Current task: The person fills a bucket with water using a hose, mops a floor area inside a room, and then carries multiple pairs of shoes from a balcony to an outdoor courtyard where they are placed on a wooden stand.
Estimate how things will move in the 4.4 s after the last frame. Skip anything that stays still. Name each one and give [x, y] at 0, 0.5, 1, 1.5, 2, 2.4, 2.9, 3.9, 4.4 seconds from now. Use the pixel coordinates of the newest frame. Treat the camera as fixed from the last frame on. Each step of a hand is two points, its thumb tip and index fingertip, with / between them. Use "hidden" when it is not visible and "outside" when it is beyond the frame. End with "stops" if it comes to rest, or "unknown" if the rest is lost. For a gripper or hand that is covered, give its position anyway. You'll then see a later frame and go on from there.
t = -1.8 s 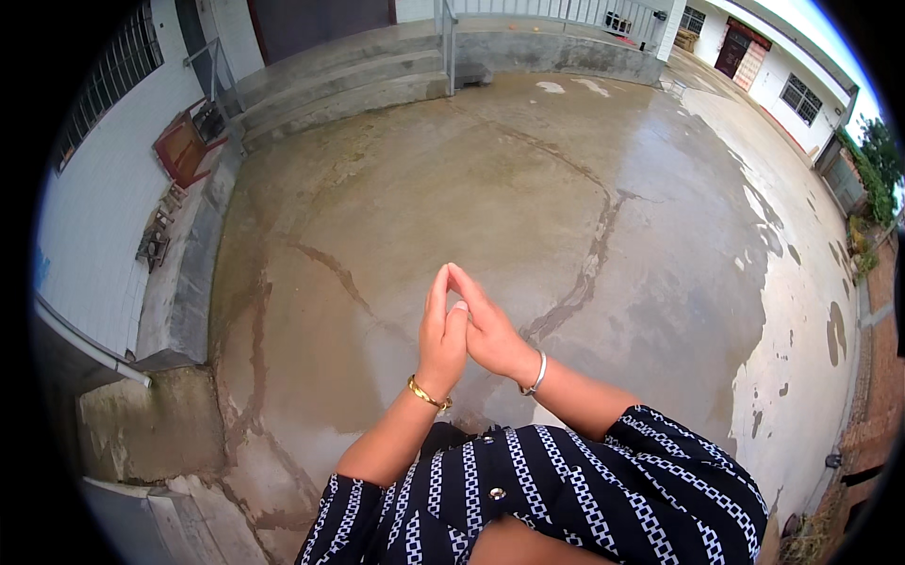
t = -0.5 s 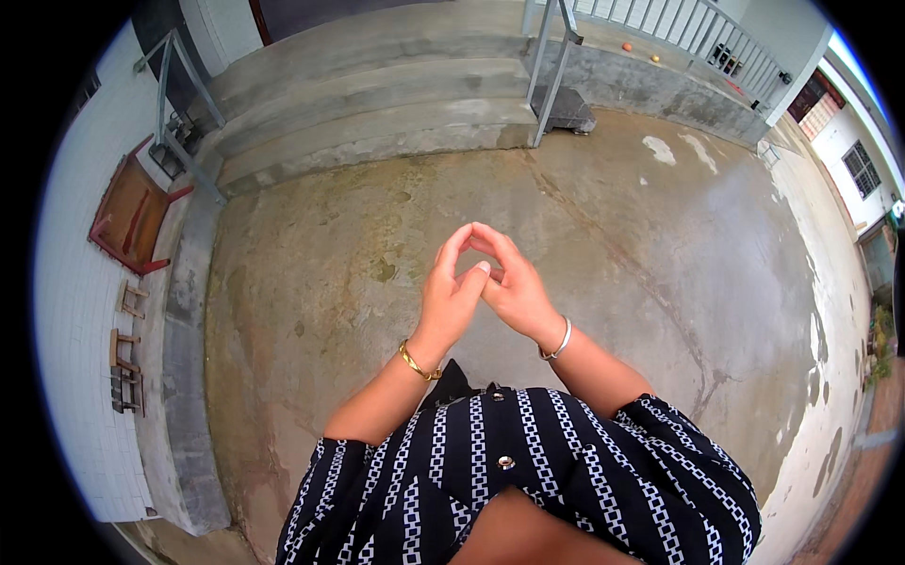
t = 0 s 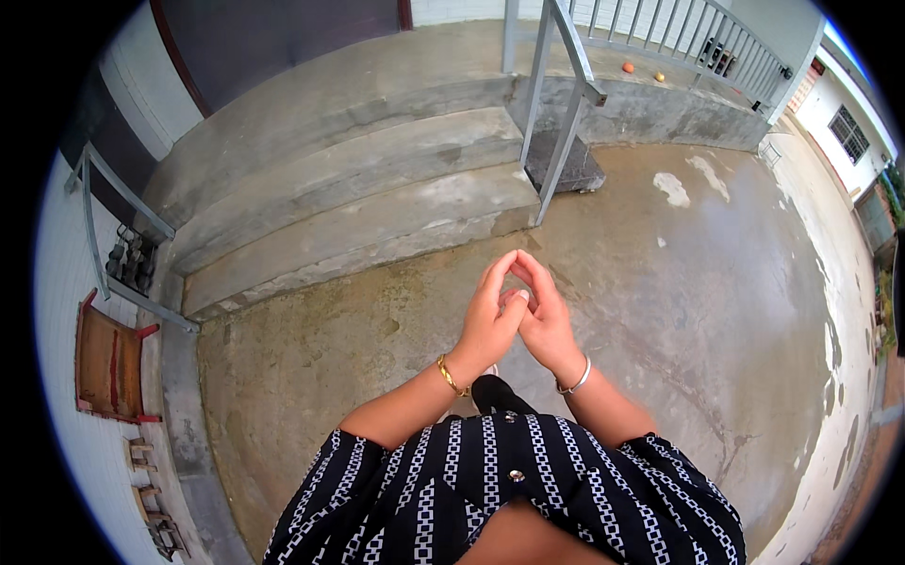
left hand: [519, 293]/[516, 253] [423, 49]/[422, 41] outside outside outside outside outside outside outside
right hand: [513, 302]/[519, 255] [419, 52]/[424, 37] outside outside outside outside outside outside outside

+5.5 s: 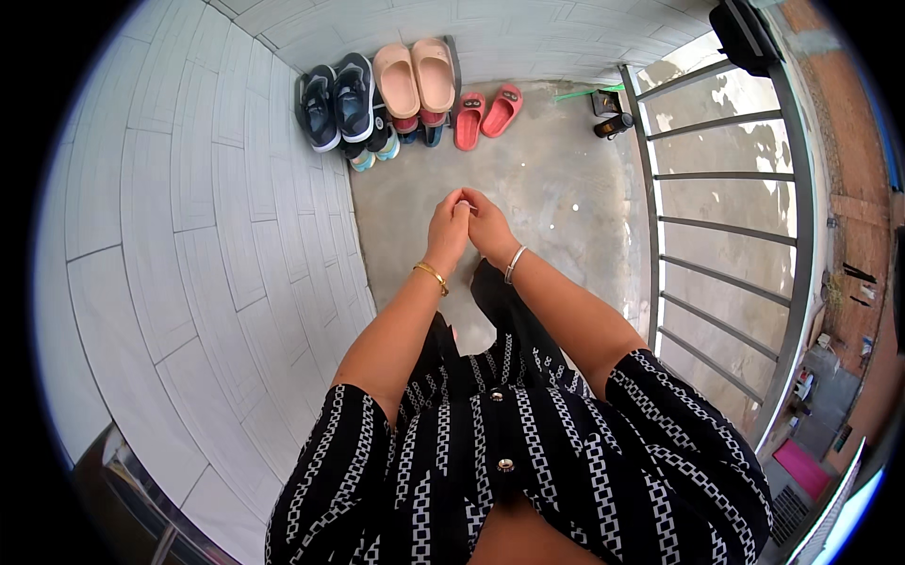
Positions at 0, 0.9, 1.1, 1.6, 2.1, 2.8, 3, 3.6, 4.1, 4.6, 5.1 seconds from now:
pair of navy slip-on shoes: [421, 136] [428, 143] [431, 168] [417, 169] [417, 169] [417, 169] [417, 169] hidden hidden hidden hidden
left hand: [461, 206]/[465, 194] [429, 157]/[430, 153] [437, 187]/[436, 186] [445, 164]/[451, 158] [419, 118]/[433, 103] [362, 126]/[378, 110] [369, 131]/[387, 108] [369, 107]/[395, 84] [376, 59]/[400, 36] [337, 60]/[351, 32] [417, 69]/[437, 40]
right hand: [460, 212]/[460, 194] [429, 159]/[429, 155] [436, 190]/[434, 187] [448, 165]/[446, 158] [422, 133]/[428, 96] [369, 139]/[374, 104] [375, 147]/[381, 108] [379, 126]/[385, 89] [380, 71]/[384, 33] [333, 76]/[336, 45] [407, 95]/[418, 49]

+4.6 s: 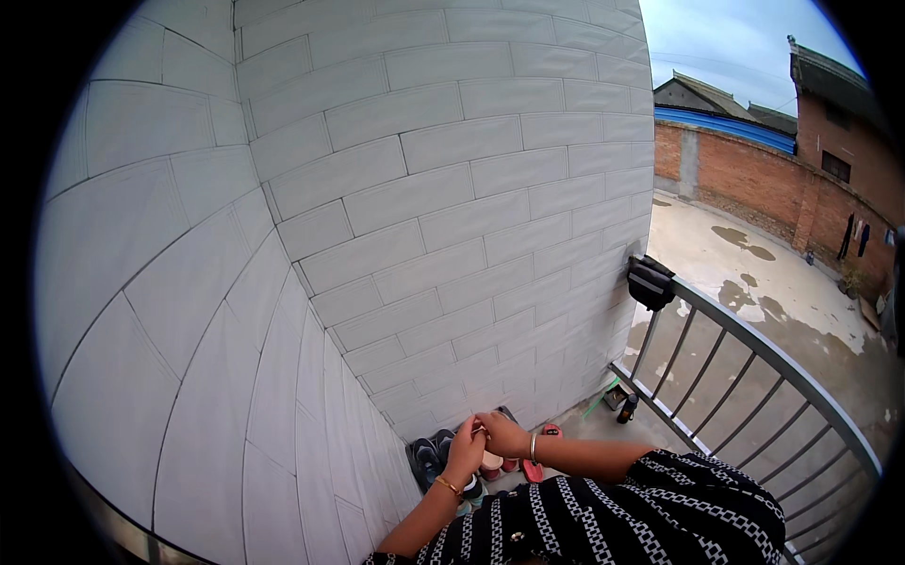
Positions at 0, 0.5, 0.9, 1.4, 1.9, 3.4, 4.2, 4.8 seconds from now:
left hand: [479, 437]/[478, 422] [525, 434]/[526, 420] [586, 438]/[584, 424] [592, 438]/[590, 424] [605, 429]/[603, 416] [601, 427]/[600, 413] [599, 419]/[594, 404] [564, 408]/[564, 396]
right hand: [480, 444]/[475, 430] [523, 446]/[517, 425] [583, 442]/[577, 429] [595, 445]/[589, 426] [605, 438]/[599, 420] [603, 432]/[597, 418] [595, 425]/[590, 406] [564, 415]/[560, 400]

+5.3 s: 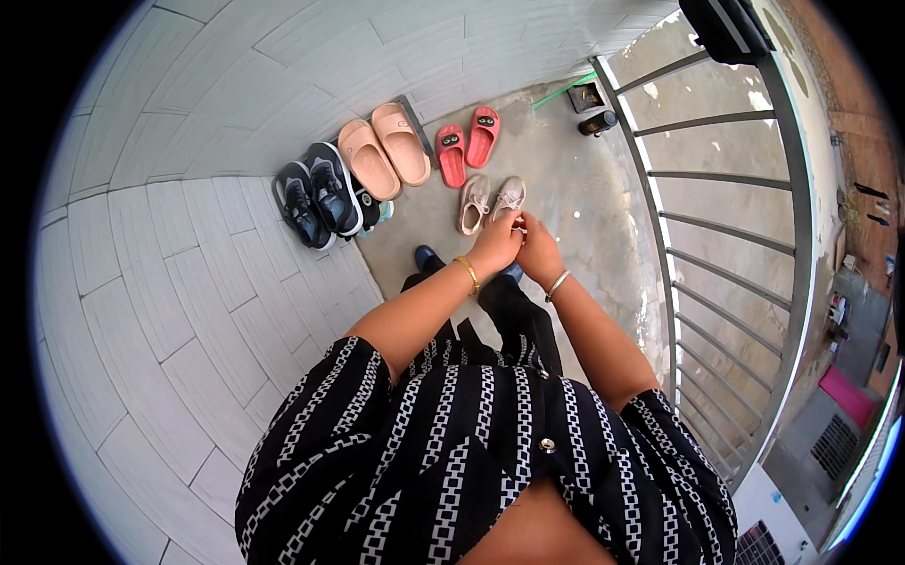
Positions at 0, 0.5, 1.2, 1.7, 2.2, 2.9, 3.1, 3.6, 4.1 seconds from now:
pair of dark red strap shoes: hidden [423, 173] [423, 187] [578, 232] [680, 414] [647, 560] stops
pair of pale pink lace-up sneakers: [491, 203] [495, 200] [499, 217] [626, 300] [639, 477] outside stops
left hand: [518, 228]/[521, 213] [407, 175]/[391, 166] [416, 196]/[401, 183] [574, 238]/[580, 229] [686, 413]/[684, 414] [650, 564]/[645, 561] outside stops
right hand: [514, 238]/[519, 215] [493, 217]/[503, 219] [507, 226]/[508, 225] [628, 327]/[630, 319] [637, 486]/[639, 477] outside outside outside outside

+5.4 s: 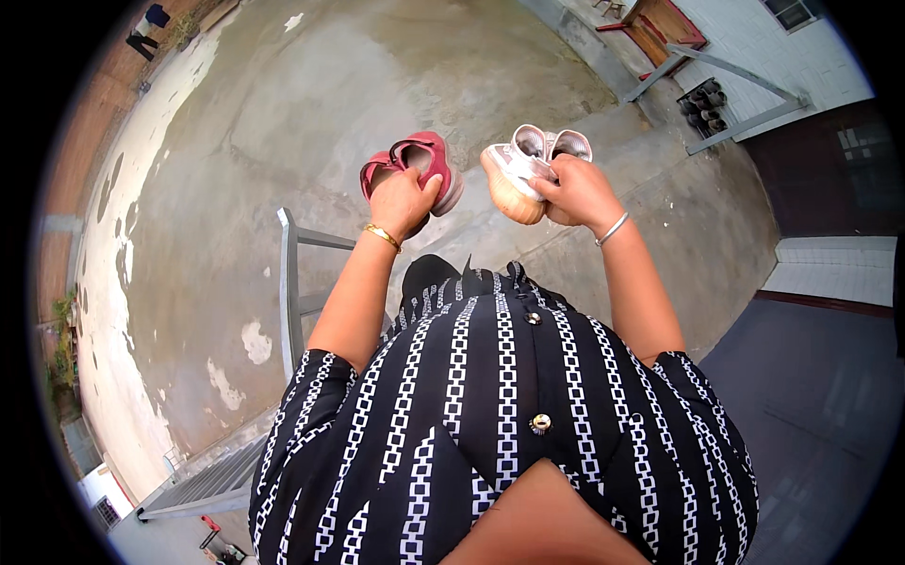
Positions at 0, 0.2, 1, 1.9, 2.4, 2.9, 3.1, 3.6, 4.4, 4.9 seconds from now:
pair of dark red strap shoes: [413, 175] [378, 133] [371, 64] [317, 7] outside outside outside outside outside outside
pair of pale pink lace-up sneakers: [534, 172] [504, 131] [407, 54] outside outside outside outside outside outside outside
left hand: [434, 182]/[416, 189] [411, 136]/[400, 132] [381, 58]/[374, 59] [323, 8]/[319, 11] outside outside outside outside outside outside
right hand: [537, 183]/[552, 186] [509, 149]/[519, 148] [408, 52]/[415, 51] outside outside outside outside outside outside outside

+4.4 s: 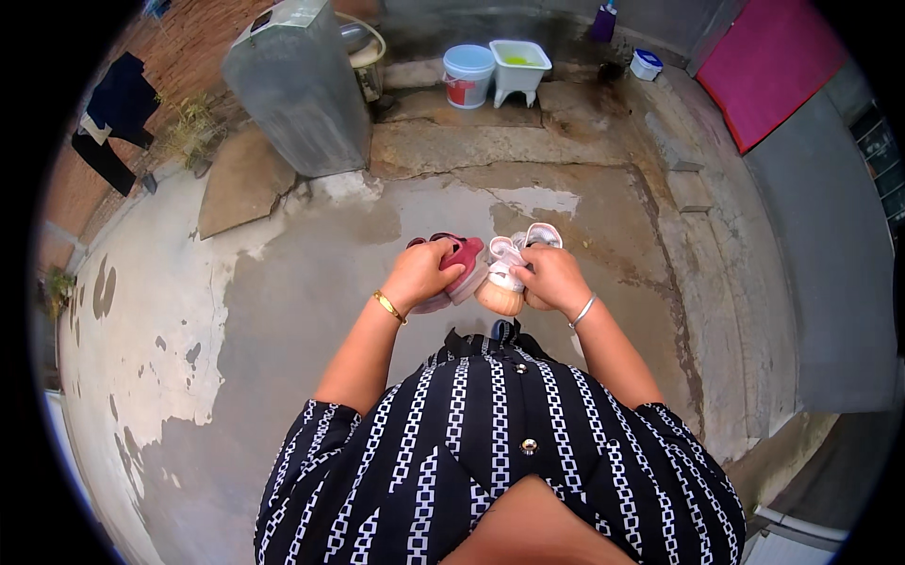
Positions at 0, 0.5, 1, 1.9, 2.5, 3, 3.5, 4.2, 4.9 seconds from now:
pair of dark red strap shoes: [447, 270] [363, 248] [252, 213] [244, 175] stops
pair of pale pink lace-up sneakers: [516, 268] [404, 213] [286, 186] [261, 171] stops
round steel basin: hidden hidden hidden [354, 34] [354, 34] [354, 34] [353, 44] [420, 26] [464, 76]
left hand: [460, 268]/[445, 262] [332, 205]/[324, 206] [228, 182]/[225, 176] [384, 51]/[388, 51] [391, 18]/[386, 20] [339, 34]/[331, 43] [319, 60]/[319, 62] [382, 32]/[385, 32] [425, 71]/[429, 71]
right hand: [517, 270]/[526, 266] [368, 180]/[374, 177] [253, 160]/[250, 157] [407, 47]/[407, 48] [403, 24]/[402, 26] [386, 23]/[386, 26] [381, 34]/[380, 38] [455, 22]/[454, 26] [509, 84]/[508, 88]

